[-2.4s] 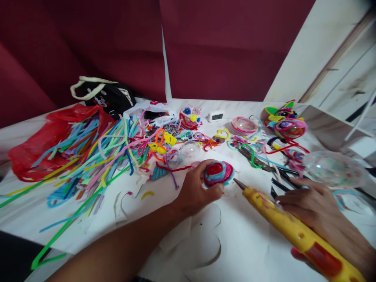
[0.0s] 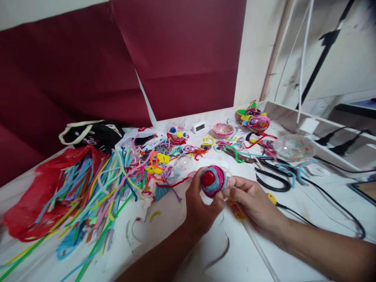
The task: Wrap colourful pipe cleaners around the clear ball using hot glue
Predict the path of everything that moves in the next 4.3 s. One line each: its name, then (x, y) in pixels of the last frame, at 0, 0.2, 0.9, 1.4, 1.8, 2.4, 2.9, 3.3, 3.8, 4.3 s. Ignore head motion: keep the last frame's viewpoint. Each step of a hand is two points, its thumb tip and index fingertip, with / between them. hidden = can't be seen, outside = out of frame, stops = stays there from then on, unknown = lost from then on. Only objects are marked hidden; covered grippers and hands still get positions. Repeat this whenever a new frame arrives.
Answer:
clear ball wrapped in pipe cleaners: (216, 181) (216, 181) (224, 181) (219, 188) (216, 189) (224, 179) (228, 169) (228, 169) (228, 166) (230, 161)
curled light blue pipe cleaner: (172, 174) (172, 174) (172, 174) (172, 174) (172, 174) (172, 174) (170, 164) (168, 156) (171, 153) (195, 153)
left hand: (219, 192)/(212, 172) (220, 192)/(212, 171) (202, 168)/(213, 170) (204, 172)/(217, 175) (206, 175)/(217, 174) (188, 161)/(198, 161) (172, 173)/(180, 166) (166, 160)/(169, 160) (171, 148)/(171, 151) (194, 166)/(198, 165)
right hand: (221, 192)/(227, 194) (223, 192)/(228, 193) (230, 194)/(235, 199) (227, 201)/(231, 207) (227, 201)/(232, 208) (232, 192)/(235, 196) (234, 184)/(239, 184) (234, 184)/(238, 185) (232, 180)/(237, 180) (235, 175)/(238, 175)

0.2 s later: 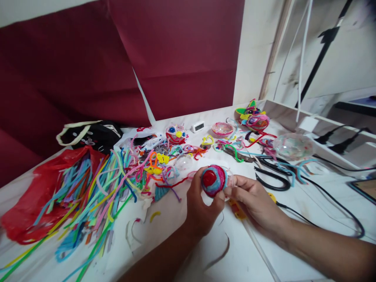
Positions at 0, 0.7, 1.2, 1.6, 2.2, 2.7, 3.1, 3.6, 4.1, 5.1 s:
clear ball wrapped in pipe cleaners: (216, 181) (224, 182) (219, 189) (216, 189) (224, 179) (228, 169) (227, 169) (228, 166) (230, 161) (233, 158)
curled light blue pipe cleaner: (172, 174) (172, 174) (172, 174) (172, 174) (172, 174) (169, 165) (167, 157) (171, 153) (195, 154) (209, 151)
curved pink pipe cleaner: hidden (198, 174) (198, 174) (198, 174) (198, 174) (198, 174) (198, 174) (198, 174) (198, 174) (190, 183)
left hand: (220, 192)/(211, 171) (201, 168)/(213, 170) (203, 173)/(217, 175) (206, 175)/(217, 175) (188, 161)/(197, 161) (172, 173)/(179, 166) (166, 160)/(168, 160) (171, 148)/(170, 151) (194, 166)/(198, 165) (187, 178)/(194, 177)
right hand: (223, 193)/(228, 194) (230, 194)/(236, 199) (227, 202)/(232, 207) (227, 201)/(232, 208) (232, 192)/(235, 196) (233, 184)/(239, 185) (234, 184)/(238, 185) (232, 180)/(236, 180) (235, 175)/(238, 175) (237, 171)/(241, 170)

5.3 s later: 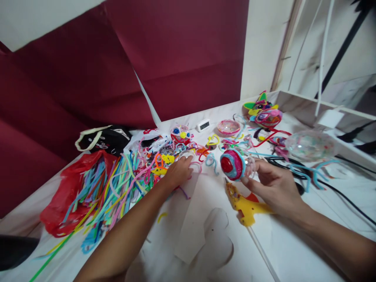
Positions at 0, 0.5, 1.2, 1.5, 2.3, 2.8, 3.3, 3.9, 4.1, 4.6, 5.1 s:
clear ball wrapped in pipe cleaners: (236, 165) (232, 170) (230, 170) (230, 170) (234, 172) (234, 173) (234, 172) (234, 174) (231, 174) (218, 178) (207, 178)
left hand: (191, 169)/(194, 159) (232, 184)/(219, 158) (231, 184)/(222, 156) (231, 184)/(223, 157) (232, 186)/(227, 159) (232, 187)/(228, 160) (232, 187)/(227, 160) (232, 187)/(227, 161) (232, 186)/(226, 162) (221, 190)/(212, 165) (209, 188)/(204, 166)
right hand: (240, 179)/(245, 178) (236, 187)/(244, 183) (233, 186)/(240, 182) (232, 187)/(239, 182) (233, 188)/(242, 186) (233, 189)/(241, 187) (232, 189)/(240, 187) (234, 187)/(239, 187) (233, 187)/(240, 186) (220, 187)/(229, 190) (218, 178)/(222, 175)

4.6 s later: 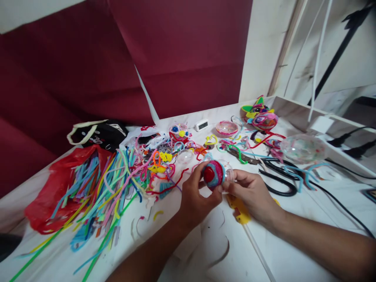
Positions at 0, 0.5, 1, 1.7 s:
clear ball wrapped in pipe cleaners: (217, 175) (205, 176) (207, 186) (208, 185)
left hand: (219, 188)/(211, 163) (208, 186)/(203, 165) (207, 195)/(206, 175) (208, 196)/(208, 175)
right hand: (219, 184)/(227, 188) (218, 176)/(220, 174) (228, 172)/(229, 173) (231, 172)/(230, 173)

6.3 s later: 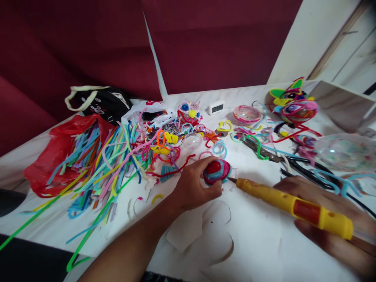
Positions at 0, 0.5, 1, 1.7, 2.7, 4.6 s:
clear ball wrapped in pipe cleaners: (216, 171) (216, 171) (215, 171) (216, 172) (222, 183) (217, 177)
yellow hot glue gun: hidden hidden (293, 211) (259, 194) (257, 199) (257, 199)
left hand: (218, 183)/(220, 160) (218, 183)/(220, 162) (217, 182)/(218, 161) (217, 182)/(218, 161) (222, 194)/(225, 171) (216, 187)/(218, 163)

